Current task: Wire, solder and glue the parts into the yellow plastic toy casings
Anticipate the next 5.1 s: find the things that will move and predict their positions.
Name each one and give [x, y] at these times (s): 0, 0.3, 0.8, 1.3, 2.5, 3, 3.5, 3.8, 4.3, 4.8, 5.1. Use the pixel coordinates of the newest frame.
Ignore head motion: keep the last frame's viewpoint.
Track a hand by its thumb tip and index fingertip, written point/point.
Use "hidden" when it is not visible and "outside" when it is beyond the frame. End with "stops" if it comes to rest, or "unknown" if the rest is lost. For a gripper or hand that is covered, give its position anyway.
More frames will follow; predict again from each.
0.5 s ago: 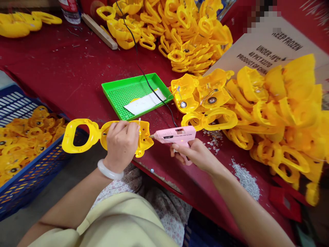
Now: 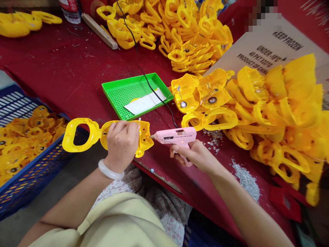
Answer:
pink hot glue gun: [178, 138] [182, 142] [164, 109] stops
yellow toy casing half: [109, 136] [109, 136] [119, 142] [125, 145] [127, 144] [126, 144] [128, 143] [127, 141] [128, 140] [128, 137] [128, 134]
left hand: [138, 128]/[136, 132] [139, 128]/[136, 132] [148, 140]/[146, 144] [157, 149]/[154, 152] [158, 150]/[155, 153] [158, 151]/[154, 154] [155, 156]/[161, 153] [156, 158]/[162, 153] [157, 159]/[163, 151] [156, 148]/[158, 143] [154, 141]/[155, 139]
right hand: [171, 146]/[172, 156] [178, 150]/[175, 162] [162, 107]/[155, 117] [171, 137]/[167, 135] [167, 153]/[167, 156] [167, 153]/[168, 157] [166, 152]/[168, 155] [167, 151]/[162, 145] [166, 150]/[159, 144] stops

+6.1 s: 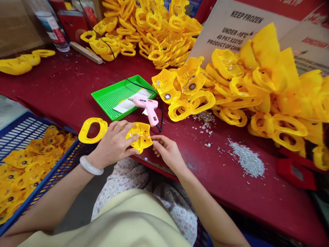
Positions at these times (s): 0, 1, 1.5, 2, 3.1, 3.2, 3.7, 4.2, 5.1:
yellow toy casing half: [116, 134] [117, 131] [117, 134] hidden [76, 79] [81, 80] stops
yellow toy casing half: [194, 85] [194, 85] [194, 85] [194, 85] [194, 85] [194, 85] [200, 99] [178, 157] [185, 164]
small round speaker with wires: [192, 86] [192, 86] [192, 86] [192, 86] [192, 86] [192, 86] [196, 99] [174, 159] [173, 157]
left hand: [138, 150]/[138, 136] [123, 145]/[126, 128] [119, 141]/[126, 123] unknown
right hand: [152, 142]/[149, 139] [152, 142]/[148, 139] [164, 138]/[159, 133] [176, 149]/[171, 145] [202, 113]/[204, 112] [201, 104]/[203, 106] [234, 125]/[220, 129] [203, 163]/[199, 165] [200, 174]/[201, 171]

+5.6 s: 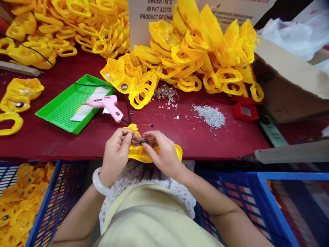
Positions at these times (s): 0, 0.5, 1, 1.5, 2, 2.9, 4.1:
yellow toy casing half: [144, 150] [145, 149] [145, 149] [145, 149] [145, 149] [144, 147] [151, 141]
small round speaker with wires: [145, 141] [154, 136] [158, 130] [160, 130] [152, 142] [145, 150] [153, 143]
left hand: [133, 134]/[133, 136] [135, 138]/[136, 135] [135, 144]/[139, 143] [126, 143]/[127, 142] [125, 144]/[131, 140] [138, 155]/[140, 154] [141, 153]/[145, 150]
right hand: [146, 144]/[146, 137] [154, 140]/[151, 132] [161, 134]/[156, 128] [162, 133]/[159, 127] [156, 145]/[155, 141] [147, 148]/[148, 148] [157, 154]/[155, 144]

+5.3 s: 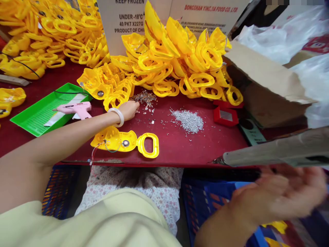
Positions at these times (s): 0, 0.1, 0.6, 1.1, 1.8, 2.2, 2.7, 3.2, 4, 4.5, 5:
yellow toy casing half: [125, 142] [125, 142] [125, 142] [125, 142] [125, 142] [125, 142] [125, 141] [125, 141] [122, 142] [116, 140] [117, 140]
grey electric screwdriver: [280, 150] [280, 152] [236, 171] [203, 185] [201, 201] [204, 166] [195, 119] [189, 109] [185, 114] [184, 152] [196, 148]
left hand: [136, 111]/[136, 111] [136, 109]/[135, 109] [129, 169]/[131, 172] [128, 171]/[131, 172] [128, 171]/[129, 169] [119, 169]/[119, 153] [124, 152]/[125, 132] [124, 151]/[124, 132] [124, 150]/[123, 133] [117, 150]/[119, 150] [121, 149]/[121, 139]
right hand: [272, 171]/[297, 164] [248, 161]/[263, 153] [193, 166]/[196, 150] [132, 186]/[136, 163] [135, 196]/[136, 171] [144, 157]/[144, 142] [128, 123]/[137, 118] [128, 118]/[134, 114] [126, 120]/[130, 115] [121, 147]/[113, 132] [131, 135]/[133, 124]

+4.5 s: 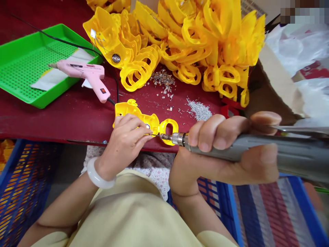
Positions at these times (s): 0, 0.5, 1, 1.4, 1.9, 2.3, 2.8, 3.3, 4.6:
yellow toy casing half: [147, 123] [148, 123] [146, 124] [146, 124] [148, 123] [157, 124] [157, 124] [157, 124] [155, 122]
left hand: [151, 136]/[151, 135] [153, 134]/[154, 123] [147, 131]/[150, 112] [148, 130]/[150, 113] [149, 130]/[151, 112] [164, 93]/[165, 90] [157, 91]/[154, 91] [177, 117]/[175, 119] [157, 141]/[162, 118]
right hand: [260, 145]/[267, 125] [257, 128]/[264, 115] [188, 102]/[193, 97] [179, 98]/[184, 96] [207, 110]/[218, 96] [249, 172]/[256, 153] [252, 166]/[253, 150] [277, 174]/[290, 158] [250, 141]/[271, 132]

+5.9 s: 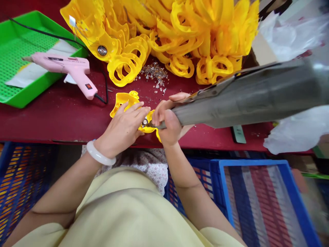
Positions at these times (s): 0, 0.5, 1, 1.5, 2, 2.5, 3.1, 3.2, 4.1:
yellow toy casing half: [143, 119] [143, 126] [142, 126] [139, 130] [139, 130] [139, 130] [138, 131] [137, 130] [136, 129]
grey electric screwdriver: hidden [301, 140] [297, 150] [297, 150] [297, 150] [297, 150] [297, 150] [297, 150] [295, 119]
small round speaker with wires: [144, 122] [143, 127] [141, 127] [137, 129] stops
left hand: [140, 129]/[150, 113] [127, 127]/[134, 116] [121, 121]/[117, 116] [129, 107]/[126, 109] [136, 113]/[132, 116] [131, 113]/[130, 112] [133, 112]/[133, 108] stops
right hand: [163, 110]/[171, 100] [234, 124]/[240, 119] [226, 135]/[211, 126] [155, 136]/[154, 134] [137, 110]/[135, 113] [138, 107]/[137, 111] [137, 105]/[136, 108] [143, 107]/[142, 105] [263, 116]/[257, 109]

